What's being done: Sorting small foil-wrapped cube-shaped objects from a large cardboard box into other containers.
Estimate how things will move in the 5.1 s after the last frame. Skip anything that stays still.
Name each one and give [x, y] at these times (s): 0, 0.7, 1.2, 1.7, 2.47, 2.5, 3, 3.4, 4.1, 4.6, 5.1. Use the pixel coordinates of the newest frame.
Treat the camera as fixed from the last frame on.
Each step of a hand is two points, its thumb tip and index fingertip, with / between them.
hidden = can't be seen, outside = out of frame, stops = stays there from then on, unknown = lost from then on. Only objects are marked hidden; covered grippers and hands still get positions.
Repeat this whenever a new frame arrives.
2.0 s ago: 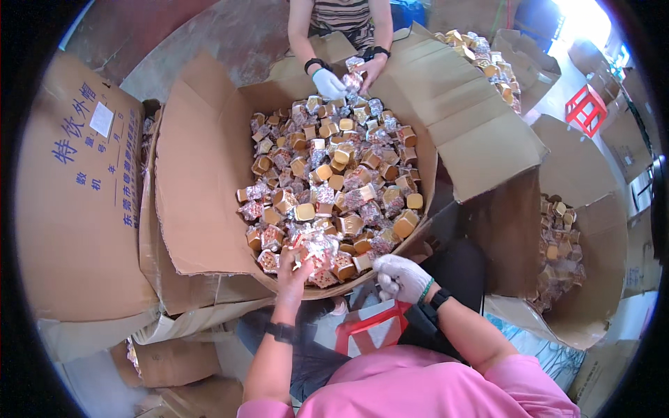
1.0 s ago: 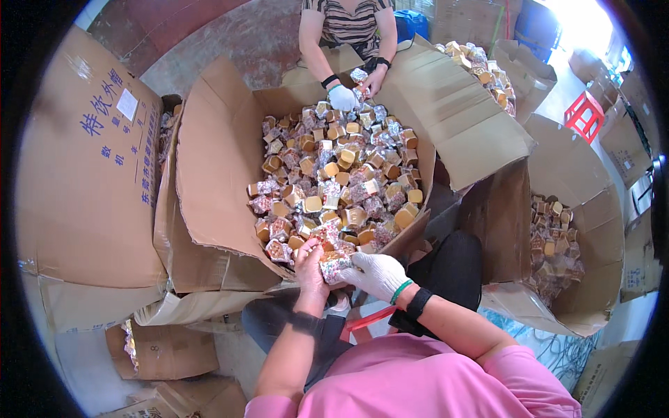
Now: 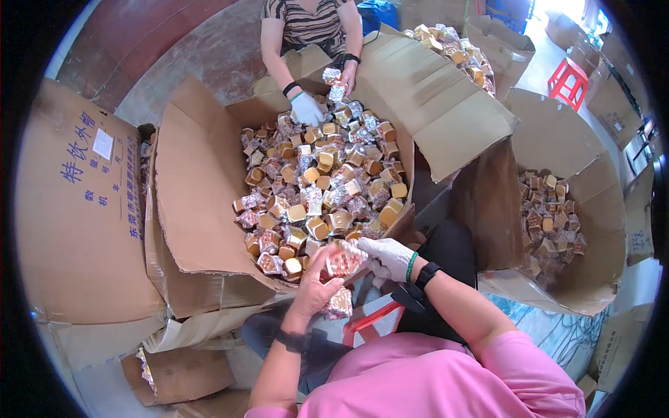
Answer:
foil-wrapped gingerbread house ornament: [337, 304] [330, 302] [323, 284] [314, 260] hidden hidden hidden hidden hidden hidden hidden
foil-wrapped gingerbread house ornament: [344, 259] [340, 262] [317, 244] [308, 220] hidden hidden hidden hidden hidden hidden hidden
foil-wrapped gingerbread house ornament: hidden hidden hidden hidden [334, 260] [334, 260] [337, 258] [330, 249] [340, 271] [324, 274] [324, 236]
left hand: [340, 279]/[332, 249] [344, 275]/[339, 253] [316, 253]/[304, 237] [315, 229]/[306, 216] [342, 224]/[342, 224] [324, 234]/[324, 234] [340, 256]/[332, 264] [331, 262]/[318, 246] [328, 270]/[329, 262] [306, 259]/[315, 256] [305, 229]/[318, 226]
right hand: [362, 240]/[366, 258] [356, 258]/[360, 271] [385, 231]/[385, 251] [376, 253]/[380, 267] [382, 253]/[386, 268] [382, 252]/[385, 268] [383, 250]/[384, 264] [381, 255]/[386, 266] [348, 262]/[357, 277] [338, 266]/[346, 280] [387, 255]/[388, 268]

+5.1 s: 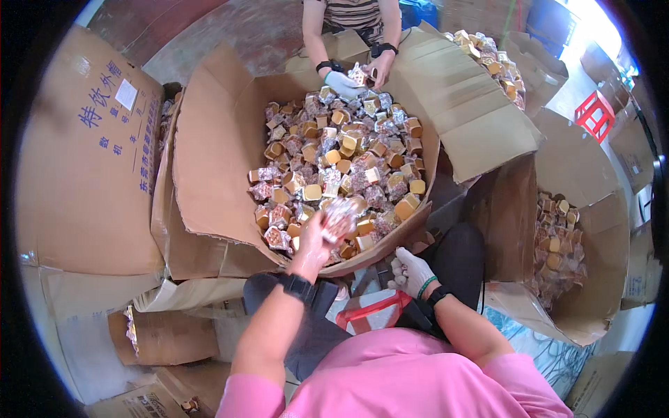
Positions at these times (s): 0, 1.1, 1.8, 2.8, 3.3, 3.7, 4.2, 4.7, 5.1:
foil-wrapped gingerbread house ornament: [277, 239] [282, 244] [289, 251] [332, 252] [333, 241] [327, 246] hidden hidden hidden
foil-wrapped gingerbread house ornament: hidden hidden hidden hidden hidden hidden [370, 244] [367, 239] [349, 230]
left hand: [322, 207]/[335, 207] [279, 232]/[274, 230] [295, 243]/[282, 234] [312, 236]/[320, 241] [307, 234]/[323, 226] [315, 226]/[318, 222] [359, 255]/[354, 239] [352, 244]/[353, 234] [342, 246]/[335, 230]
right hand: [398, 247]/[397, 261] [385, 248]/[381, 260] [375, 224]/[380, 216] [342, 245]/[346, 266] [362, 228]/[363, 242] [413, 225]/[414, 231] [407, 234]/[406, 238] [402, 242]/[403, 240] [390, 229]/[389, 231]

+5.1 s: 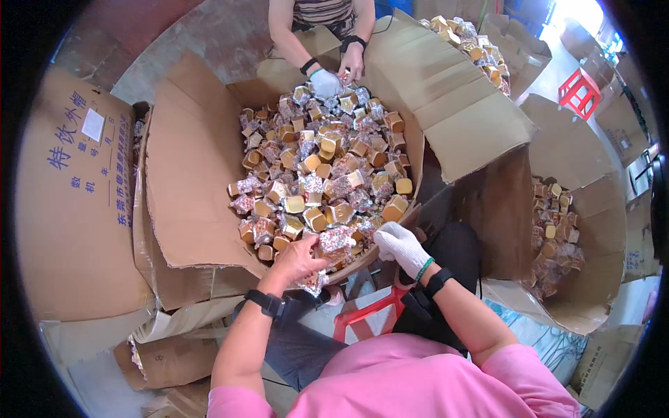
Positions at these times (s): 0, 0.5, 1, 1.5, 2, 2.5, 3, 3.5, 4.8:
foil-wrapped gingerbread house ornament: [311, 280] [318, 303] [313, 309] [321, 304] [439, 239] hidden hidden hidden hidden
foil-wrapped gingerbread house ornament: [334, 242] [352, 258] [340, 273] [338, 263] [440, 175] hidden hidden hidden hidden
foil-wrapped gingerbread house ornament: hidden hidden hidden hidden hidden hidden [322, 267] [324, 266] [303, 269]
left hand: [328, 261]/[320, 244] [332, 277]/[339, 258] [327, 279]/[337, 268] [320, 274]/[340, 277] [411, 216]/[421, 223] [341, 224]/[341, 224] [313, 267]/[305, 254] [322, 267]/[306, 256] [304, 267]/[294, 255]
right hand: [376, 238]/[376, 240] [373, 246]/[371, 246] [358, 265]/[368, 279] [377, 241]/[382, 261] [386, 263]/[390, 265] [391, 263]/[394, 266] [385, 265]/[388, 267] [378, 272]/[382, 268] [380, 286]/[381, 275]

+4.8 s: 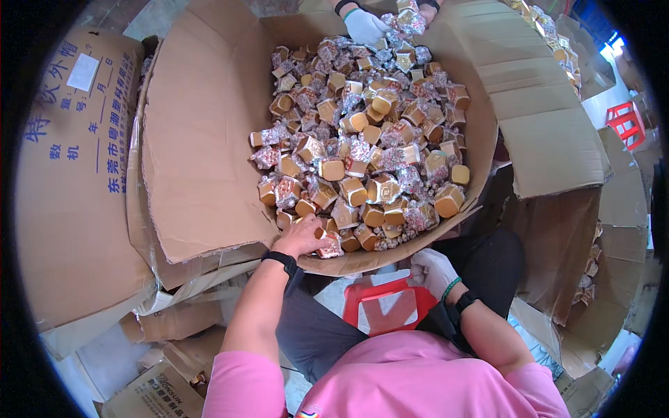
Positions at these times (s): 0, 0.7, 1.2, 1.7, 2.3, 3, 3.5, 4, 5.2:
foil-wrapped gingerbread house ornament: [328, 245] [327, 220] [372, 264] [363, 266] [349, 266] [352, 270] [358, 272] [361, 295] [373, 252]
foil-wrapped gingerbread house ornament: hidden hidden hidden hidden hidden [391, 248] [397, 254] [403, 246] [385, 184]
left hand: [331, 243]/[320, 224] [305, 218]/[312, 209] [358, 269]/[350, 239] [336, 228]/[353, 224] [331, 223]/[354, 233] [335, 228]/[364, 233] [335, 229]/[370, 242] [382, 264]/[377, 230] [375, 209]/[379, 195]
right hand: [411, 281]/[415, 268] [413, 274]/[415, 271] [406, 256]/[408, 272] [383, 283]/[395, 276] [366, 295]/[373, 283] [437, 254]/[438, 263] [419, 251]/[413, 253] [432, 242]/[430, 254] [424, 258]/[425, 269]

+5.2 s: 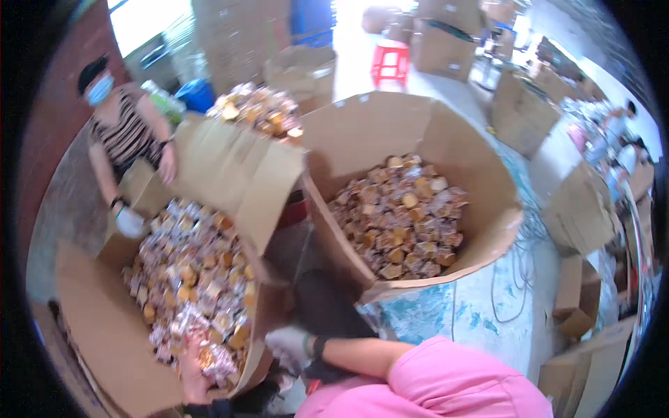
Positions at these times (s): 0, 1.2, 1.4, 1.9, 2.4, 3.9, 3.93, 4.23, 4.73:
foil-wrapped gingerbread house ornament: hidden hidden hidden hidden hidden [255, 317] [255, 317] [254, 316] [230, 334]
left hand: [196, 341]/[197, 333] [241, 376]/[253, 383] [238, 388]/[249, 394] outside outside [247, 340]/[244, 338] [250, 336]/[247, 334] [253, 313]/[247, 319] [231, 333]/[214, 337]
right hand: [265, 341]/[273, 345] [273, 336]/[282, 341] [270, 338]/[277, 345] [278, 343]/[284, 350] [276, 349]/[282, 350] [235, 293]/[235, 286] [241, 293]/[243, 288] [239, 300]/[240, 297] [238, 304]/[241, 300]

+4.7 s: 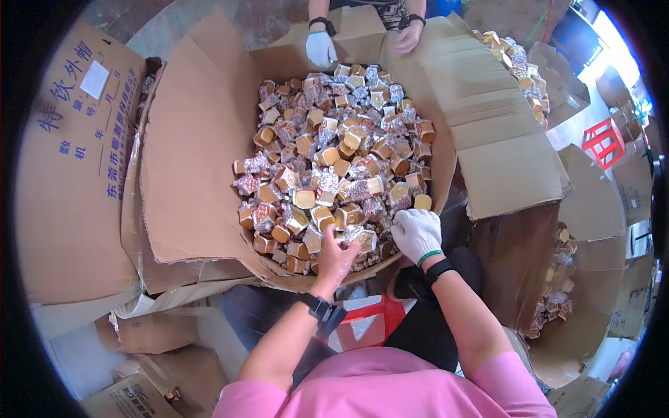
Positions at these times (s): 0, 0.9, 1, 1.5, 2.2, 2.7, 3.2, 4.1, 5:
foil-wrapped gingerbread house ornament: [359, 240] [350, 284] [348, 290] [328, 290] [316, 275] [309, 261] [347, 243] [317, 298] [323, 308]
foil-wrapped gingerbread house ornament: hidden hidden hidden hidden hidden hidden [351, 215] [336, 259] [338, 263]
left hand: [359, 240]/[334, 224] [342, 308]/[343, 256] [352, 316]/[344, 264] [342, 302]/[313, 274] [310, 270]/[315, 264] [283, 242]/[303, 246] [350, 223]/[333, 202] [318, 262]/[326, 249] [318, 263]/[336, 261]
right hand: [397, 225]/[402, 224] [357, 263]/[342, 263] [347, 278]/[338, 270] [345, 279]/[354, 300] [375, 248]/[371, 275] [396, 249]/[394, 257] [404, 255]/[404, 268] [372, 265]/[375, 249] [362, 274]/[364, 290]

